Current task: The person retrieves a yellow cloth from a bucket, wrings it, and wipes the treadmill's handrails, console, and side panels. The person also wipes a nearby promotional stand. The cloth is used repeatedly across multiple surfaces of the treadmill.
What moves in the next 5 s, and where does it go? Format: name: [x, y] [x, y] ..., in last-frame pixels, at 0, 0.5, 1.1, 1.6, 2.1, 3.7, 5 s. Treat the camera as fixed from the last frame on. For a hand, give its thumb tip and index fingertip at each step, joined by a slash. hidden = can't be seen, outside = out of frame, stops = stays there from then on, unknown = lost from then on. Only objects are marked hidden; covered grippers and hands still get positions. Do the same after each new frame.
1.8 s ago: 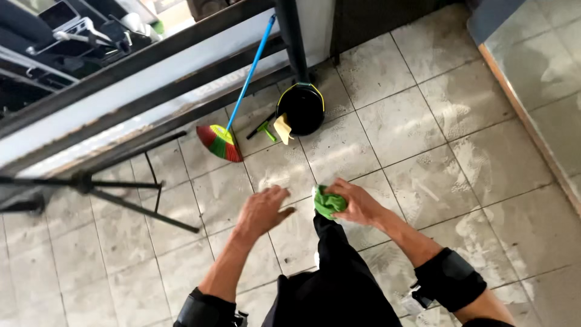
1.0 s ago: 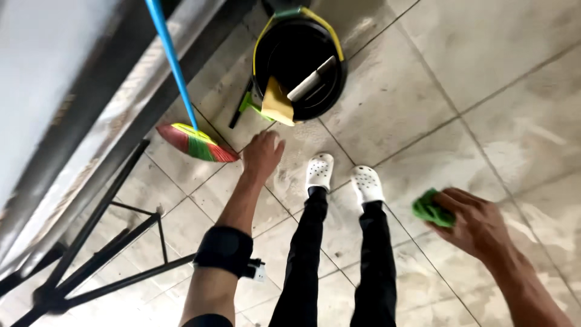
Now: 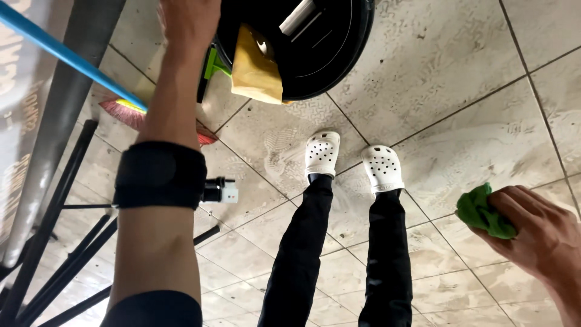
black bucket with yellow handle: [295, 36] [291, 45] [295, 40] [293, 45] [321, 59] [352, 80] hidden
yellow cloth: [255, 69] [255, 69] [257, 61] [274, 79] [284, 80] [316, 101] hidden
green cloth: [483, 212] [487, 233] [338, 139] [329, 100] [367, 115] [400, 141] hidden
right hand: [471, 224]/[491, 207] [472, 247]/[489, 222] [341, 155]/[346, 131] [322, 111]/[324, 77] [345, 118]/[364, 105] [383, 136]/[384, 118] unknown

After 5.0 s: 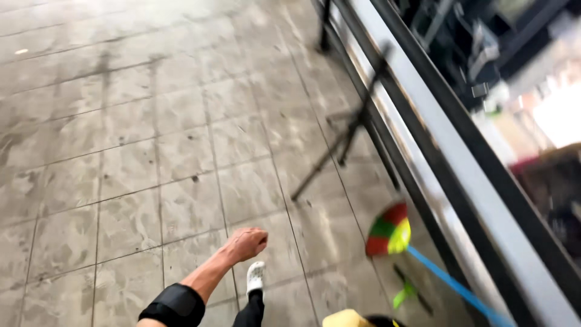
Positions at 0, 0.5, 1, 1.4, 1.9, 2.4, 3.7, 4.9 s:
black bucket with yellow handle: hidden hidden [279, 140] [256, 90] [241, 32] outside outside outside
yellow cloth: hidden hidden [250, 130] [230, 76] [224, 24] outside outside outside
green cloth: hidden hidden [294, 137] [264, 84] [247, 23] outside outside outside
left hand: [264, 244]/[261, 242] [125, 177]/[121, 179] [76, 117]/[73, 119] [83, 73]/[80, 77] outside outside outside outside

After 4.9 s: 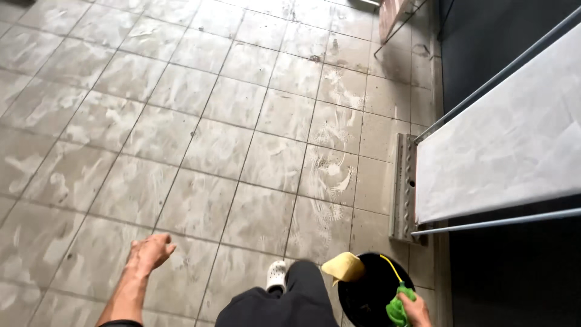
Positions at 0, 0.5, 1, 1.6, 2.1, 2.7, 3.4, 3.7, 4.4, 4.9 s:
black bucket with yellow handle: [376, 290] [357, 185] [348, 99] [339, 39] [333, 36] stops
yellow cloth: [343, 267] [334, 154] [326, 64] [326, 3] [327, 6] [328, 9] [324, 24] [322, 27] [321, 29] [319, 18]
green cloth: [399, 307] [373, 175] [360, 76] [346, 13] [338, 12] [340, 15] [349, 17] [341, 21] [335, 23] [338, 26]
left hand: [174, 248]/[168, 243] [219, 106]/[215, 104] [245, 9]/[242, 7] outside [327, 13]/[327, 15] [340, 16]/[339, 16] [321, 24]/[319, 27] [315, 27]/[315, 28] [319, 26]/[318, 26] [319, 15]/[316, 16]
right hand: [398, 294]/[398, 294] [373, 160]/[373, 163] [361, 67]/[360, 68] [347, 9]/[348, 12] [339, 9]/[340, 13] [339, 14]/[342, 15] [349, 14]/[351, 19] [343, 19]/[347, 23] [339, 23]/[341, 25] [341, 26]/[343, 28]

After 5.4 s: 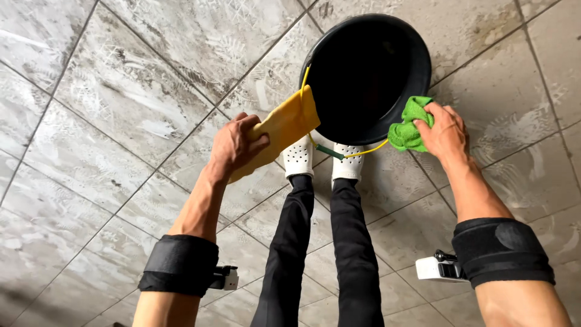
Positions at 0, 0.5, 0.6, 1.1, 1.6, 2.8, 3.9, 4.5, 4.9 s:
yellow cloth: [280, 130] [237, 131] [247, 126] [257, 125] [253, 127] [252, 125] [244, 136] outside hidden
green cloth: [410, 125] [405, 124] [406, 125] [404, 124] [408, 129] [405, 118] [386, 137] [374, 171] [374, 171]
left hand: [268, 139]/[259, 127] [236, 139]/[228, 128] [240, 139]/[232, 129] [255, 134]/[246, 124] [250, 136]/[240, 127] [249, 135]/[239, 125] [242, 151]/[227, 134] outside unknown
right hand: [416, 122]/[426, 110] [399, 124]/[415, 105] [399, 123]/[415, 104] [402, 115]/[417, 104] [407, 128]/[417, 112] [403, 137]/[414, 145] [387, 118]/[406, 97] unknown

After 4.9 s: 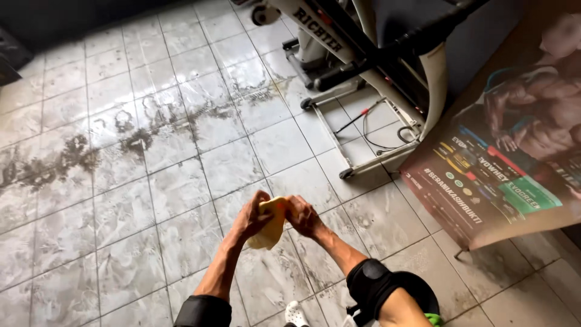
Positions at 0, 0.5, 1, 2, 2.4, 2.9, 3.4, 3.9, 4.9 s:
yellow cloth: [269, 223] [254, 165] [278, 139] [281, 148] [307, 159] [336, 155] [325, 154] [300, 148] [296, 116]
left hand: [274, 216]/[269, 200] [261, 163]/[254, 151] [288, 133]/[282, 124] [298, 149]/[303, 148] [313, 163]/[325, 157] [349, 161]/[351, 147] [339, 161]/[339, 146] [322, 140]/[320, 138] [307, 94]/[307, 95]
right hand: [283, 212]/[281, 200] [263, 154]/[262, 147] [288, 111]/[279, 120] [306, 127]/[303, 135] [325, 155]/[328, 148] [352, 153]/[354, 149] [349, 147]/[346, 151] [328, 135]/[331, 147] [321, 105]/[312, 104]

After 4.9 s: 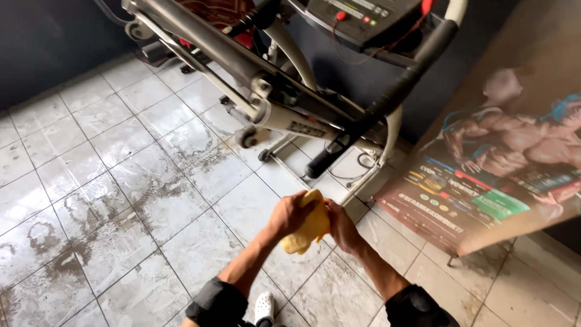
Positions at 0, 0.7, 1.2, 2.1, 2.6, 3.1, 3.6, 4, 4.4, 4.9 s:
yellow cloth: [307, 223] [295, 203] [303, 219] [310, 223] [294, 214] [255, 204] [244, 213] [275, 210] [320, 205] [381, 187]
left hand: [316, 203]/[312, 199] [295, 193]/[282, 167] [290, 224]/[294, 198] [306, 234]/[308, 220] [292, 224]/[292, 216] [248, 215]/[249, 192] [232, 215]/[237, 197] [264, 212]/[268, 199] [324, 193]/[325, 191] [377, 184]/[374, 177]
right hand: [329, 205]/[314, 201] [294, 211]/[298, 194] [291, 231]/[302, 210] [317, 215]/[318, 224] [295, 214]/[298, 219] [255, 216]/[260, 197] [246, 215]/[255, 205] [278, 221]/[288, 203] [329, 202]/[334, 191] [401, 183]/[394, 180]

